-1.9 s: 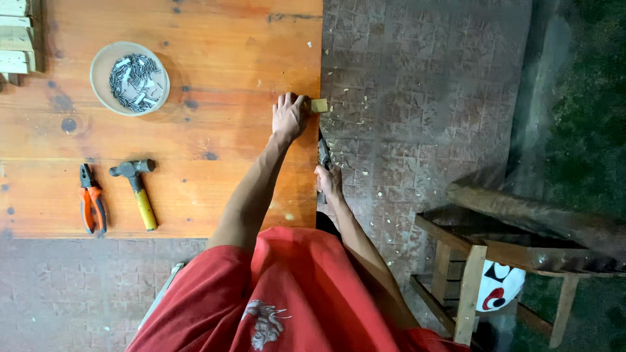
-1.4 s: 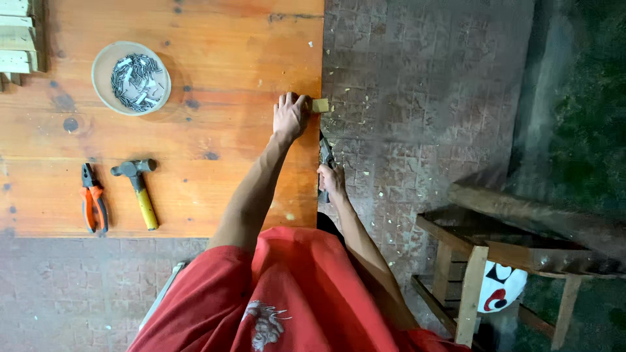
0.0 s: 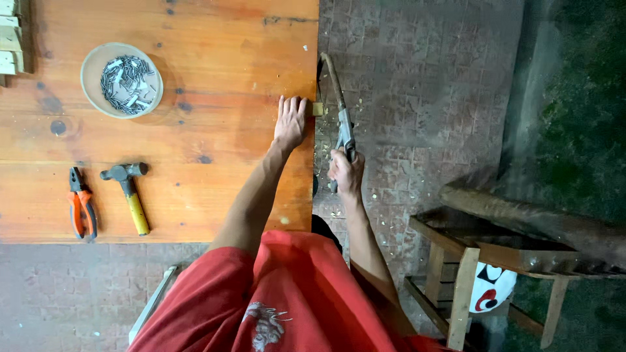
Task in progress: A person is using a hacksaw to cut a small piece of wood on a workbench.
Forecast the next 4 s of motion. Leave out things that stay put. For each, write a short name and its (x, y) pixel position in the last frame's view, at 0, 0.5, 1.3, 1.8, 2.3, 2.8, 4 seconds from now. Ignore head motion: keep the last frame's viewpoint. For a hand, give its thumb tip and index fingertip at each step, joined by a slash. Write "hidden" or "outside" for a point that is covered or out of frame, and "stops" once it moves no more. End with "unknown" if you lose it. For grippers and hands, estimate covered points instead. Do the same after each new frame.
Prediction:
hacksaw with grey handle: (342, 113) (342, 116) (335, 121) (344, 104) (331, 82) (340, 91) (348, 84)
left hand: (303, 122)/(305, 100) (307, 122)/(307, 101) (308, 117)/(307, 101) (309, 119)/(309, 102) (308, 121)/(309, 101) (311, 127)/(313, 110) (308, 114)/(311, 95)
right hand: (331, 152)/(338, 170) (331, 157)/(336, 174) (324, 168)/(328, 184) (333, 142)/(340, 156) (319, 106)/(322, 119) (330, 116)/(330, 132) (338, 119)/(333, 133)

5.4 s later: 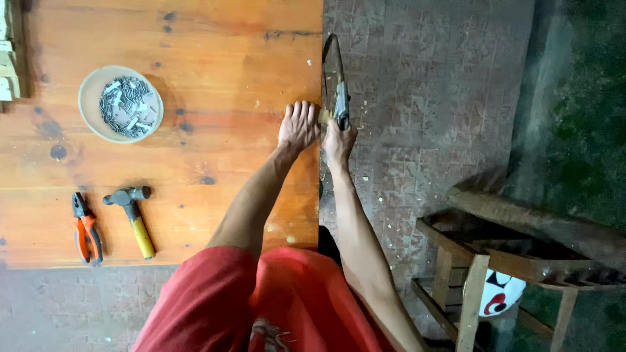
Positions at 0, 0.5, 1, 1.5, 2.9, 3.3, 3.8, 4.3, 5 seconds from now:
hacksaw with grey handle: (340, 88) (345, 123) (320, 92) (350, 131) (340, 92) (351, 120) (337, 97) (346, 107) (352, 99)
small wood block: (323, 115) (321, 118) (322, 119) (322, 120) (322, 122) (324, 119) (322, 130) (326, 134) (324, 127)
left hand: (315, 127)/(312, 109) (313, 127)/(309, 109) (308, 124)/(310, 109) (314, 130)/(311, 111) (315, 131)/(314, 111) (316, 131)/(314, 110) (316, 134)/(316, 117) (319, 142)/(319, 125) (318, 141)/(317, 122)
right hand: (330, 123)/(328, 133) (335, 166)/(332, 186) (310, 130)/(314, 146) (337, 170)/(338, 191) (328, 116)/(327, 131) (336, 161)/(334, 180) (332, 125)/(333, 139) (332, 139)/(330, 151) (341, 121)/(343, 138)

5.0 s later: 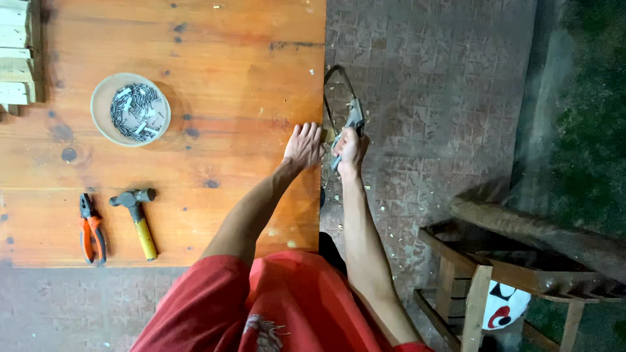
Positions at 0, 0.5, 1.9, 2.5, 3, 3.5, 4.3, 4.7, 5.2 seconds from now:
hacksaw with grey handle: (352, 108) (355, 111) (357, 119) (346, 143) (343, 120) (346, 135) (354, 130) (352, 116) (356, 120)
left hand: (319, 148)/(318, 130) (318, 150)/(317, 135) (316, 141)/(321, 128) (318, 133)/(317, 116) (320, 130)/(316, 117) (319, 131)/(315, 118) (320, 130)/(315, 116) (320, 131)/(316, 119) (322, 138)/(318, 125)
right hand: (341, 128)/(343, 144) (347, 129)/(352, 143) (351, 156)/(355, 174) (331, 186)/(333, 204) (330, 158)/(332, 174) (332, 178)/(332, 189) (339, 173)/(342, 191) (337, 148)/(338, 163) (337, 147)/(339, 162)

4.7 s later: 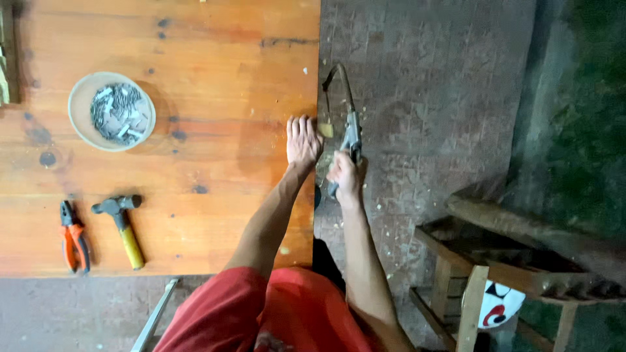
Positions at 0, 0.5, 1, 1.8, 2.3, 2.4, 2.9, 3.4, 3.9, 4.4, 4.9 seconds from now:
hacksaw with grey handle: (350, 117) (354, 121) (345, 105) (356, 127) (354, 140) (356, 141) (359, 145) (350, 98) (349, 127) (348, 98) (345, 78)
small wood block: (324, 130) (327, 141) (325, 127) (323, 112) stops
left hand: (316, 130)/(312, 118) (319, 138)/(315, 124) (319, 128)/(315, 116) (318, 115)/(310, 106) stops
right hand: (334, 151)/(335, 166) (334, 149)/(336, 165) (331, 145)/(330, 161) (344, 176)/(345, 197) (341, 194)/(342, 216) (341, 196)/(342, 219) (345, 201)/(347, 224) (336, 135)/(335, 152) (331, 173)/(332, 190) (335, 136)/(333, 154) (331, 108)/(331, 124)

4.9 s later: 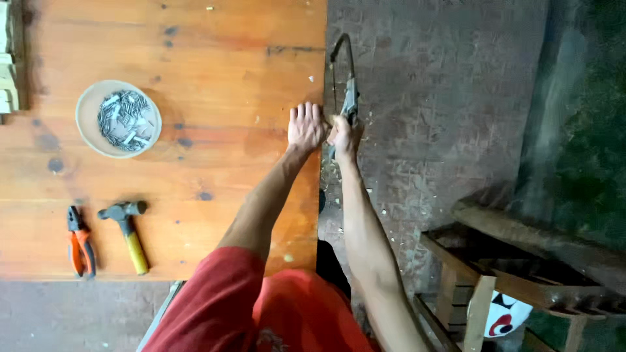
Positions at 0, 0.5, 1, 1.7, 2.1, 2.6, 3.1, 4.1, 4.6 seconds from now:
hacksaw with grey handle: (349, 88) (353, 95) (356, 128) (358, 139) (359, 146) (356, 152) (354, 102) (355, 113) (354, 104)
right hand: (335, 118)/(334, 134) (338, 123)/(338, 136) (338, 175)/(339, 194) (340, 192)/(345, 212) (343, 198)/(347, 219) (337, 202)/(342, 224) (341, 129)/(344, 147) (334, 145)/(338, 161) (339, 129)/(341, 147)

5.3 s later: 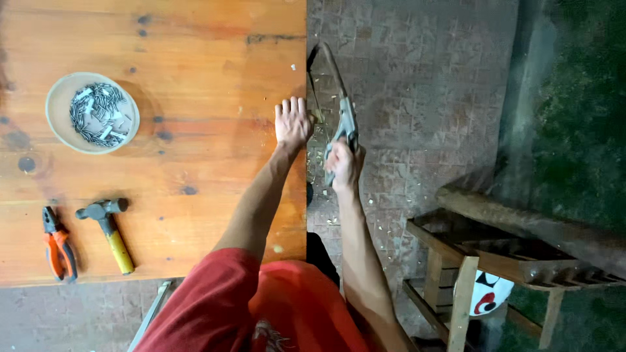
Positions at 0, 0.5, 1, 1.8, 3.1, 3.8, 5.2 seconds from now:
hacksaw with grey handle: (343, 106) (352, 121) (348, 127) (334, 85) (344, 97) (363, 93) (346, 139)
right hand: (333, 144)/(333, 162) (338, 166)/(342, 185) (337, 174)/(343, 191) (327, 108)/(330, 124) (335, 116)/(338, 131) (348, 137)/(351, 156) (330, 188)/(332, 208)

